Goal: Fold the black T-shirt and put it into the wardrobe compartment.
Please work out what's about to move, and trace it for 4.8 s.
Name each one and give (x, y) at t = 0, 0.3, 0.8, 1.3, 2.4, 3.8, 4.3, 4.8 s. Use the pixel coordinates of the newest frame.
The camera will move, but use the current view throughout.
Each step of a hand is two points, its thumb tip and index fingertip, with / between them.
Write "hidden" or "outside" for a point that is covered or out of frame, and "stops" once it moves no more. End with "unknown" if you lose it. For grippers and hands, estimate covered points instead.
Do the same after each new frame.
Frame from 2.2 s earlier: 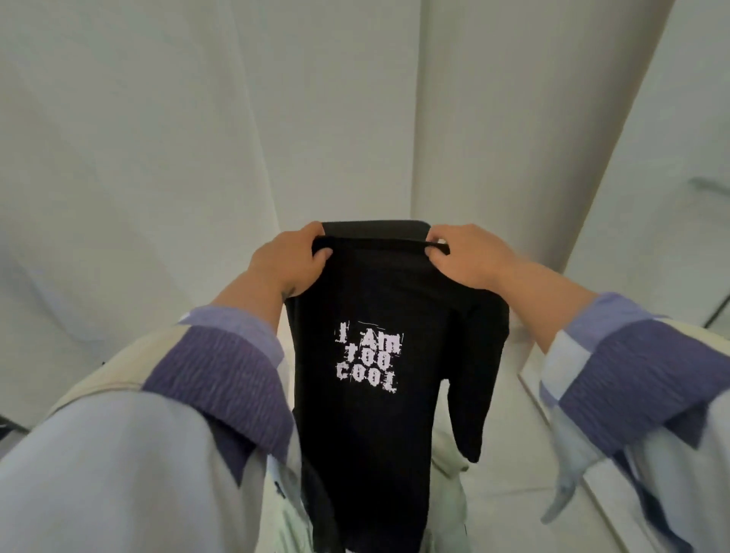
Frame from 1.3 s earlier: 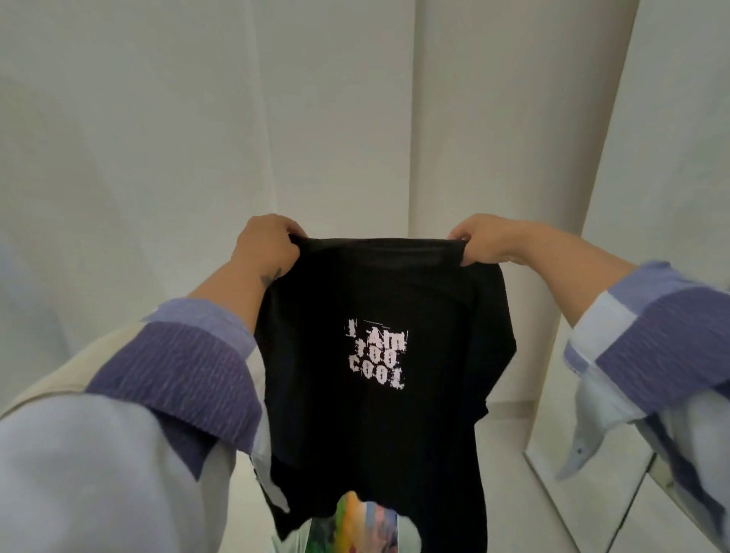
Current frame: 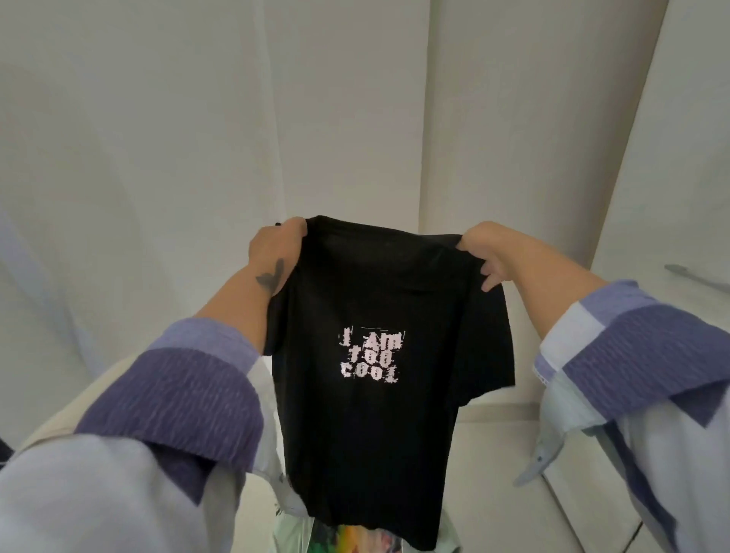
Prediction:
black printed T-shirt: (371, 371) (360, 346) (362, 377) (346, 345) outside outside (364, 541) (414, 386)
left hand: (301, 228)/(305, 241) (291, 201)/(316, 209) (301, 256)/(316, 264) (322, 251)/(339, 264) (335, 518)/(329, 527) (313, 488)/(312, 486) (319, 460)/(318, 456) (352, 359)/(334, 344)
right hand: (460, 249)/(464, 252) (441, 214)/(418, 219) (405, 245)/(394, 243) (392, 258)/(377, 263) (426, 526)/(419, 521) (342, 494)/(352, 483) (348, 466)/(347, 461) (405, 323)/(403, 322)

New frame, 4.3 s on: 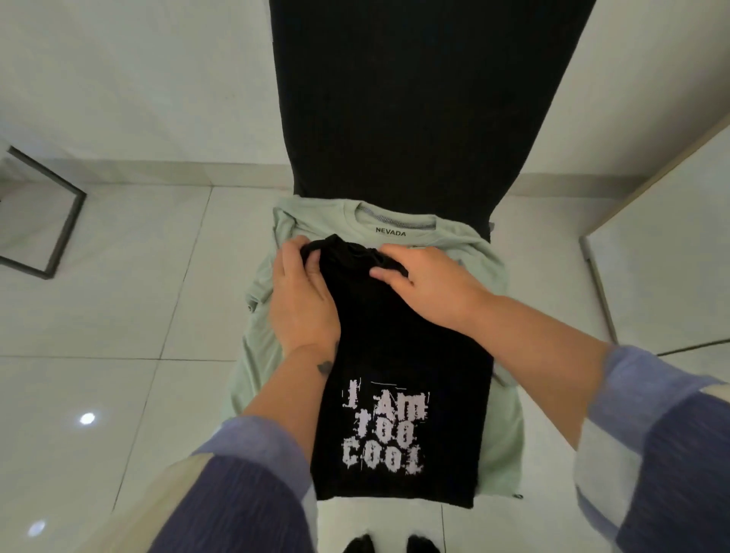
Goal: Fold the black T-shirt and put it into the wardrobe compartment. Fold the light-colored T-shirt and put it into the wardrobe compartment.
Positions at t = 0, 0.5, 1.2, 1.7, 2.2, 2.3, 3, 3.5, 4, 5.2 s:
black printed T-shirt: (397, 382) hidden hidden hidden hidden hidden outside hidden hidden hidden

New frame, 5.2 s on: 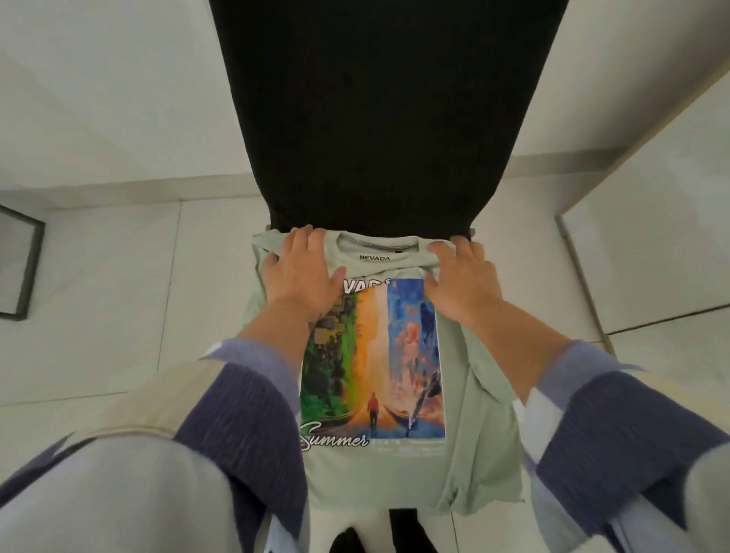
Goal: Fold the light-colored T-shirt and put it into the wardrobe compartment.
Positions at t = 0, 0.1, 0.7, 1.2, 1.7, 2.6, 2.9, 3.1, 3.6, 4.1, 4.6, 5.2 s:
left hand: (341, 263)/(320, 223) (342, 260)/(319, 223) (345, 250)/(321, 249) (300, 60)/(223, 109) unknown
right hand: (427, 270)/(432, 240) (419, 270)/(427, 237) (430, 267)/(428, 254) (627, 134)/(608, 128) unknown

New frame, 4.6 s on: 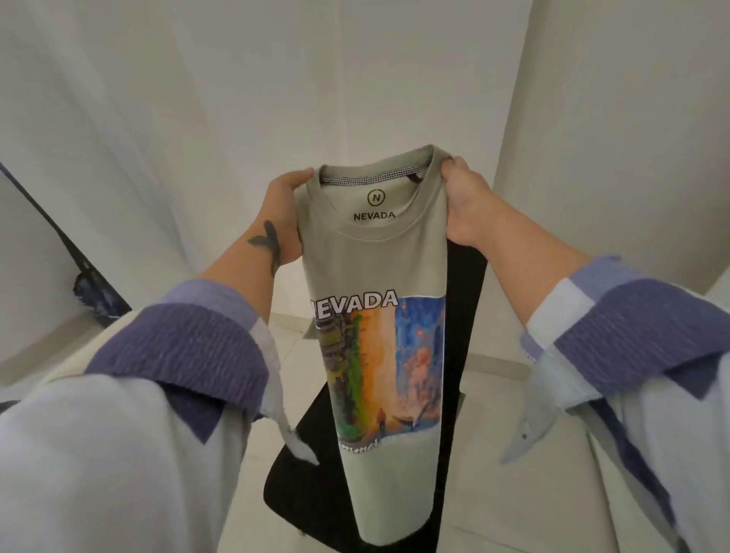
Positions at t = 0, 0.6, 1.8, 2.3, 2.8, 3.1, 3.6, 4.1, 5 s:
light green graphic T-shirt: (379, 353) (374, 359) (370, 457) (368, 451) (369, 450) (389, 421) (470, 325) (680, 444) hidden
left hand: (316, 176)/(338, 188) (345, 282)/(364, 290) (332, 389)/(329, 393) (331, 392)/(328, 394) (334, 404)/(335, 411) (344, 384)/(347, 391) (395, 380)/(406, 394) (532, 360)/(524, 375) unknown
right hand: (440, 165)/(425, 167) (427, 267)/(414, 262) (398, 381)/(394, 382) (349, 394)/(346, 379) (348, 388)/(354, 392) (361, 367)/(368, 379) (489, 213)/(502, 236) outside unknown

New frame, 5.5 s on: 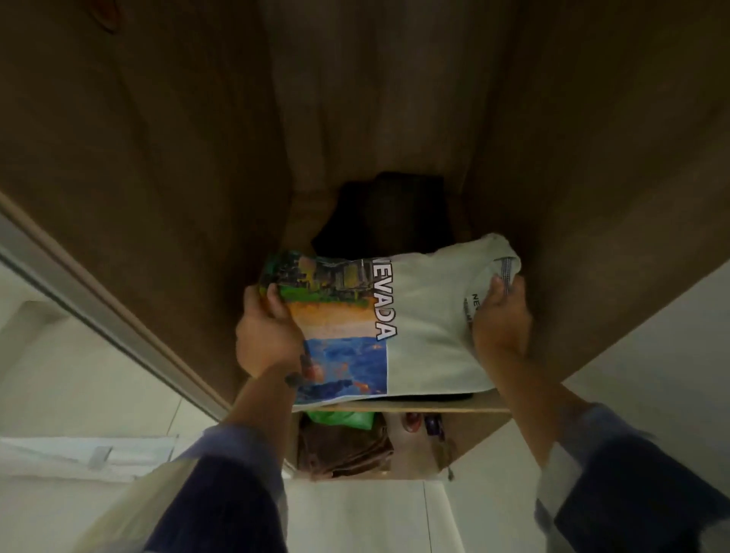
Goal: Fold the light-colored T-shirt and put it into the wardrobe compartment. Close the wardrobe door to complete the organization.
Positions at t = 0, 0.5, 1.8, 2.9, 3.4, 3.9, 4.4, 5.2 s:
light green graphic T-shirt: (390, 325) (384, 340) (480, 457) (480, 457) (480, 457) (480, 457) (480, 457) hidden
white wardrobe door: (667, 353) (667, 353) (667, 353) (667, 353) hidden hidden outside outside
left hand: (267, 285)/(264, 291) (275, 300)/(261, 304) outside/(193, 422) unknown
right hand: (502, 278)/(504, 278) (470, 292)/(491, 279) outside/(565, 450) unknown

